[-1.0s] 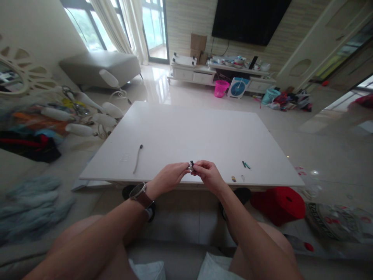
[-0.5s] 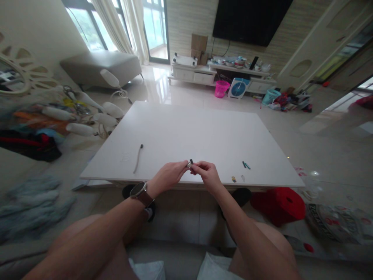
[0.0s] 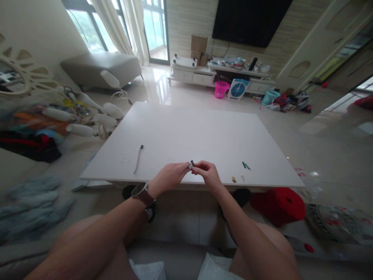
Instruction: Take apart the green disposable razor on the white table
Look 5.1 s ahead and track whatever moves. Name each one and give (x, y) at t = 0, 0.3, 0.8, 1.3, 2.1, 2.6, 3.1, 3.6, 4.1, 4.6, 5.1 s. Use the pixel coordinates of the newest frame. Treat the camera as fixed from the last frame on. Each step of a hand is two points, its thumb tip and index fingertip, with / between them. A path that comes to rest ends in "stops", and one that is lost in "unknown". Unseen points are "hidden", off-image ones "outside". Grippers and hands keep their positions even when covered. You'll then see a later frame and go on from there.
razor handle with silver neck: (189, 166) (189, 167) (188, 169) (189, 168) (189, 168) (189, 161) (184, 169) (183, 171) (185, 172) (194, 175) (198, 164)
green razor head: (192, 164) (192, 165) (191, 166) (192, 165) (192, 166) (193, 160) (187, 157) (184, 157) (186, 159) (197, 162) (203, 161)
left hand: (190, 170)/(189, 172) (190, 171)/(189, 172) (188, 172)/(188, 173) (190, 171)/(190, 172) (190, 172)/(189, 173) (193, 164)/(190, 171) (187, 160)/(180, 169) (186, 157)/(179, 169) (191, 167)/(181, 172) (201, 177)/(190, 176) (201, 171)/(197, 172)

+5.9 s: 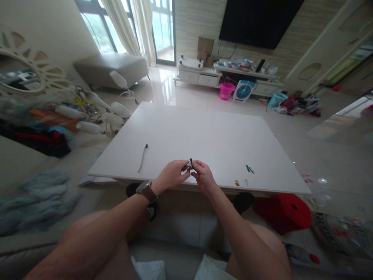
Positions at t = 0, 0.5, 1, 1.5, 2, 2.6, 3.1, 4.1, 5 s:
green razor head: (191, 163) (190, 165) (191, 165) (193, 166) (195, 163) (194, 163) (194, 162) (196, 162) (188, 156)
left hand: (189, 171)/(186, 173) (189, 173)/(185, 175) (189, 173)/(186, 176) (190, 171)/(189, 172) (190, 167)/(189, 171) (191, 167)/(189, 172) (192, 168)/(189, 173) (193, 167)/(192, 172) (189, 158)/(187, 165)
right hand: (192, 161)/(190, 166) (191, 163)/(189, 169) (191, 163)/(189, 168) (194, 162)/(193, 166) (198, 160)/(196, 163) (196, 160)/(194, 164) (195, 161)/(195, 165) (199, 158)/(197, 162) (208, 159)/(205, 159)

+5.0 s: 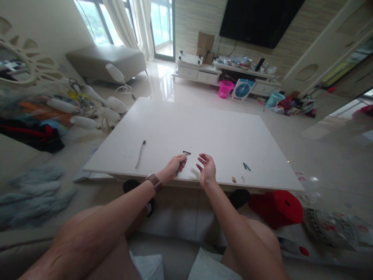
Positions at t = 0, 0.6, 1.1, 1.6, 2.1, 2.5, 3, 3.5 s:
razor handle with silver neck: (182, 159) (191, 158) (189, 158) (189, 157) (190, 156) (191, 157) (193, 165) (193, 176)
green razor head: (186, 152) (194, 156) (193, 155) (193, 155) (195, 155) (196, 154) (220, 161) (235, 172)
left hand: (188, 155)/(185, 162) (194, 159)/(186, 166) (193, 159)/(186, 166) (193, 159)/(186, 166) (191, 157)/(188, 167) (191, 161)/(188, 168) (195, 168)/(191, 173) (188, 178)/(189, 178)
right hand: (206, 156)/(203, 156) (196, 156)/(198, 157) (195, 156)/(197, 158) (195, 156)/(197, 158) (197, 155)/(199, 157) (198, 156)/(200, 159) (221, 162)/(222, 162) (236, 174)/(236, 173)

